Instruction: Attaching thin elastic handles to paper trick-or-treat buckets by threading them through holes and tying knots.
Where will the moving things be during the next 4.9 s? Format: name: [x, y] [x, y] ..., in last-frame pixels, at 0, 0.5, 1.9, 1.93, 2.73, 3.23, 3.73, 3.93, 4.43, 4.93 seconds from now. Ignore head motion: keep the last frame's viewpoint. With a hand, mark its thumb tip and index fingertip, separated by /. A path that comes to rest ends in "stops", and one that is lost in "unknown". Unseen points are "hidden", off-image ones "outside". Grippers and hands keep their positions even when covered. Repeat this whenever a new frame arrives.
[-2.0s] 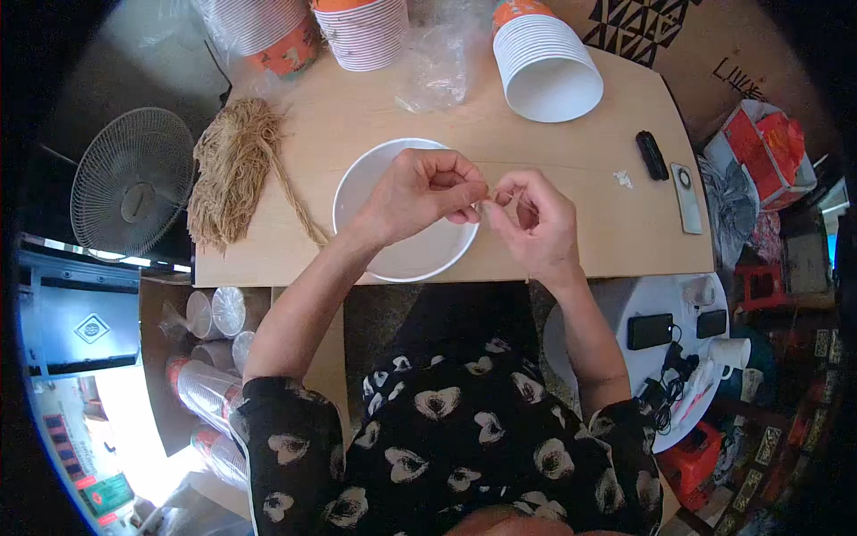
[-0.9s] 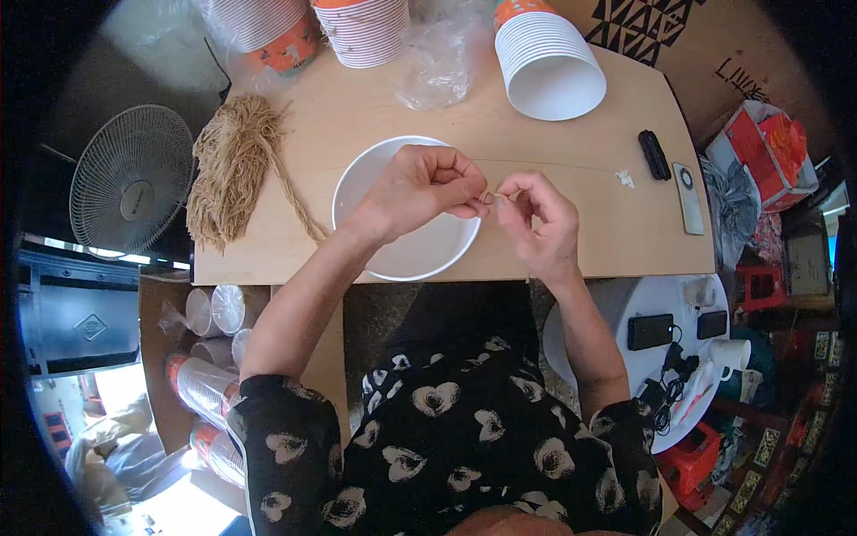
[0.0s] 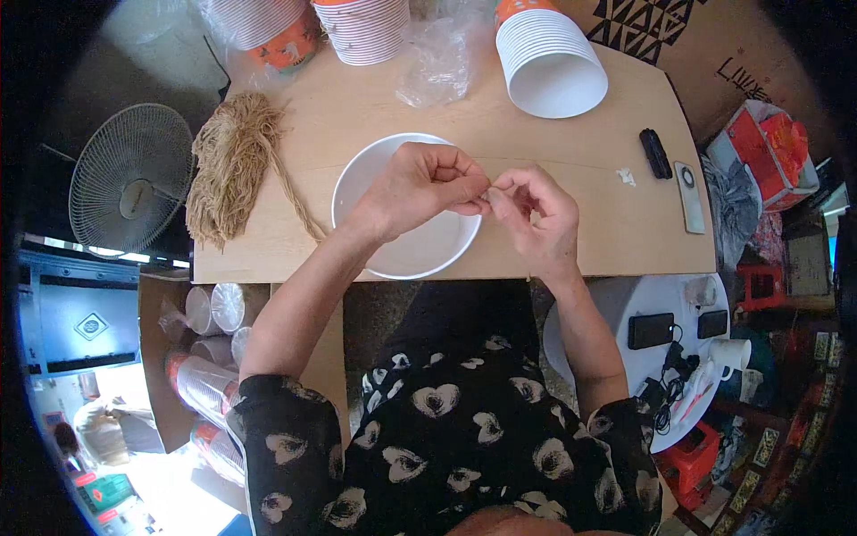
thin tan string: [489, 194] [494, 192] [510, 200] [506, 200] [514, 193] [524, 195] [534, 193] [536, 197] [531, 205] [530, 202]
left hand: [482, 182]/[480, 187] [484, 187]/[487, 184] [490, 188]/[485, 167] [489, 187]/[484, 167] [504, 202]/[513, 186] [514, 186]/[516, 202] [505, 193]/[512, 195] [506, 204]/[508, 205] [507, 202]/[502, 204] [504, 191]/[508, 193]
right hand: [493, 196]/[499, 185] [497, 199]/[495, 183] [528, 176]/[516, 179] [523, 182]/[512, 184] [516, 191]/[513, 191] [544, 172]/[539, 180] [556, 180]/[553, 186] [558, 184]/[555, 188] [548, 183]/[528, 180] [552, 190]/[548, 191]

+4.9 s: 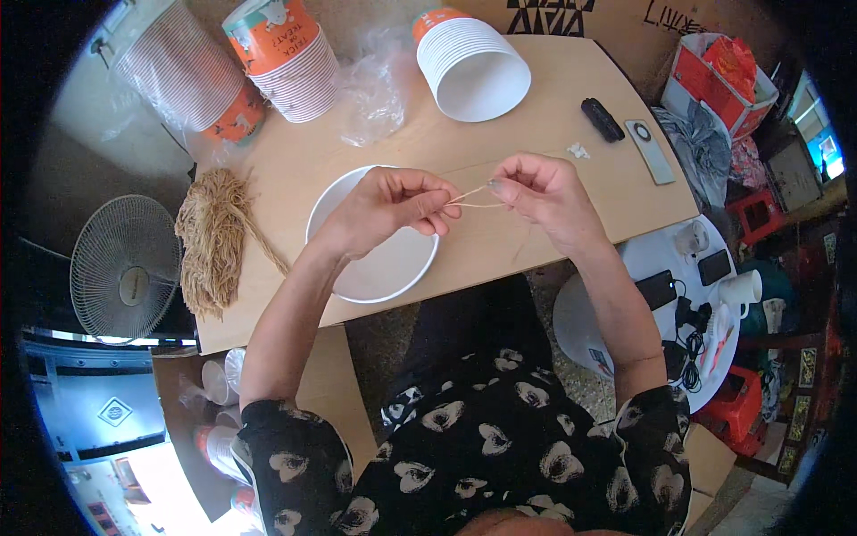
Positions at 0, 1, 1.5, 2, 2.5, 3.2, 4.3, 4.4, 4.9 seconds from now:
thin tan string: [474, 202] [475, 205] [497, 175] [489, 202] [473, 194] [459, 196] [463, 184] [463, 184] [452, 199]
left hand: [446, 200]/[453, 200] [464, 202]/[470, 205] [467, 206]/[471, 214] [461, 199]/[466, 208] [454, 202]/[466, 201] [451, 205]/[450, 186] [453, 204]/[456, 198] [452, 205]/[456, 201] [452, 186]/[452, 189]
right hand: [491, 184]/[489, 187] [475, 180]/[471, 176] [520, 128]/[499, 121] [492, 179]/[471, 191] [486, 194]/[484, 192] [465, 187]/[463, 192] [475, 166]/[458, 162] [476, 169]/[461, 162] [462, 204]/[465, 189]

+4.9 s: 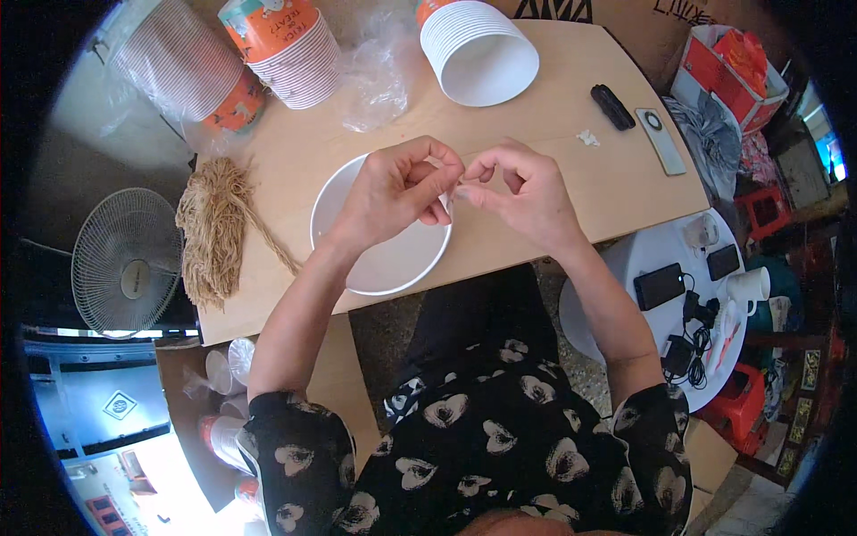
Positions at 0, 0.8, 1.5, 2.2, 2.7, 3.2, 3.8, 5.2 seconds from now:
thin tan string: [457, 186] [471, 177] [485, 177] [477, 176] [477, 209] [434, 206] [438, 200] [442, 192]
left hand: [456, 172]/[457, 176] [457, 187]/[465, 172] [452, 188]/[455, 193] [467, 172]/[474, 178] [446, 191]/[451, 197] [416, 201]/[421, 206] [421, 195]/[428, 200] [423, 210]/[431, 210]
right hand: [467, 191]/[470, 175] [483, 168]/[481, 163] [512, 167]/[503, 149] unknown

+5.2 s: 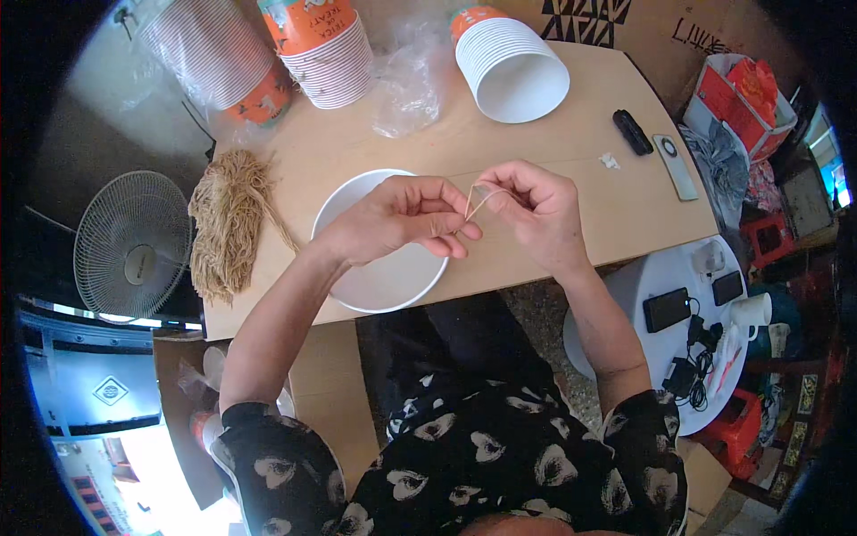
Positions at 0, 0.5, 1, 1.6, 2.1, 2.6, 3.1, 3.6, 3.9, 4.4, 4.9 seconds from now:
thin tan string: [479, 202] [477, 203] [472, 197] [474, 193] [466, 207] stops
left hand: [460, 218]/[467, 220] [461, 217]/[466, 199] [459, 209]/[461, 205] [458, 205]/[456, 205] [456, 204]/[461, 206] [457, 220]/[464, 213] [457, 211]/[463, 213] [458, 203]/[464, 208] [454, 206]/[460, 202] stops
right hand: [486, 194]/[480, 188] [481, 198]/[477, 191] [479, 213]/[475, 209] [468, 213]/[469, 220] [473, 205]/[470, 214] [482, 199]/[476, 220] [487, 201]/[470, 223] [478, 198]/[470, 193] [468, 209]/[461, 198] [471, 205]/[463, 197] [470, 211]/[467, 207]

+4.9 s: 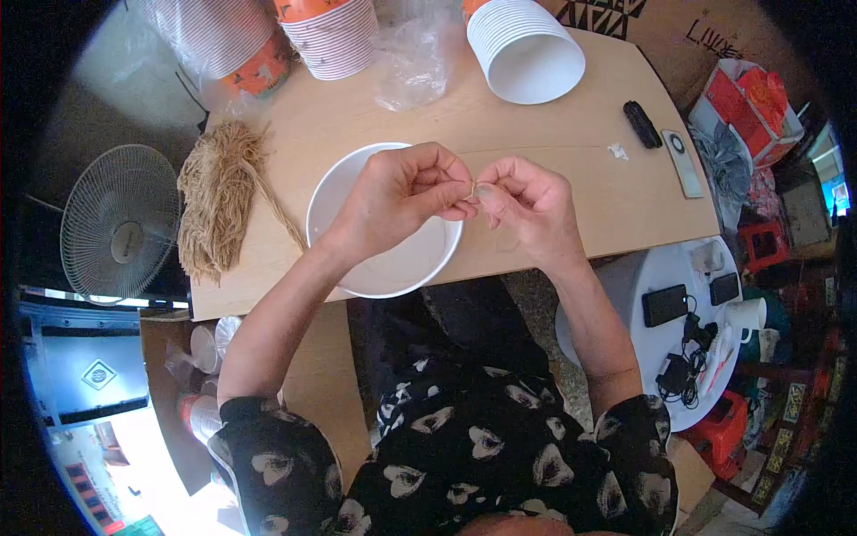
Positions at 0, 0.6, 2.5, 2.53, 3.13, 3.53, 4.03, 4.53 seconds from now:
thin tan string: [473, 189] [473, 186] [473, 188] [473, 187] [480, 188] [480, 191] [484, 188] [491, 181]
right hand: [480, 190]/[477, 186] [484, 185]/[480, 179] [485, 186]/[477, 176] [485, 186]/[476, 176] [490, 179]/[484, 171] [495, 180]/[488, 173] [504, 171]/[499, 169] [497, 181]/[496, 177]

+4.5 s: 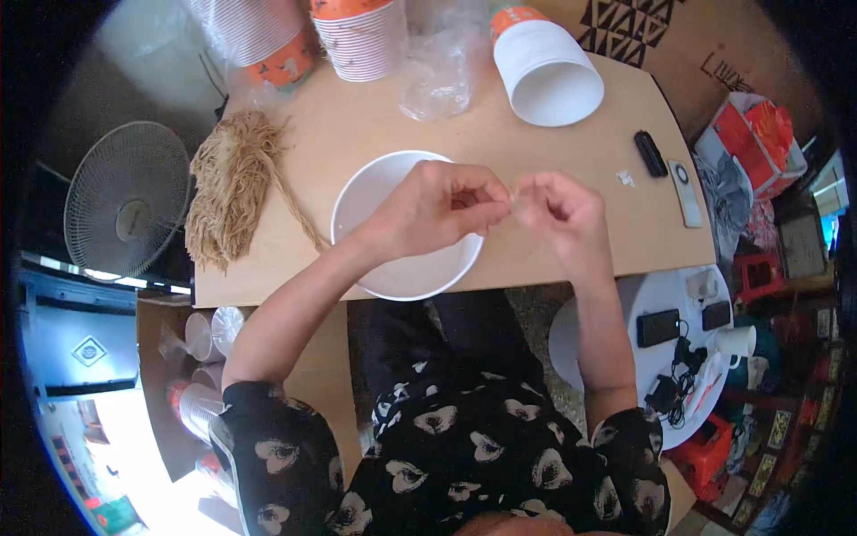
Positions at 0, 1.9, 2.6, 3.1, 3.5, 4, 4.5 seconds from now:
orange paper bucket with white inside: [407, 228] [407, 228] [407, 228] [407, 228] [407, 228] [388, 175] [390, 198]
thin tan string: [514, 201] [429, 298] [447, 272] [454, 305] [383, 280] [228, 294] [324, 276]
left hand: [500, 214]/[500, 210] [358, 256]/[374, 238] [334, 215]/[349, 206] [478, 331]/[457, 253] [389, 308]/[392, 297] [198, 355]/[193, 347] [308, 301]/[303, 298]
right hand: [520, 201]/[519, 197] [748, 393]/[729, 465] [610, 363]/[602, 350] [470, 297]/[486, 280] [503, 247]/[499, 241] [467, 190]/[456, 182] [419, 255]/[421, 243]

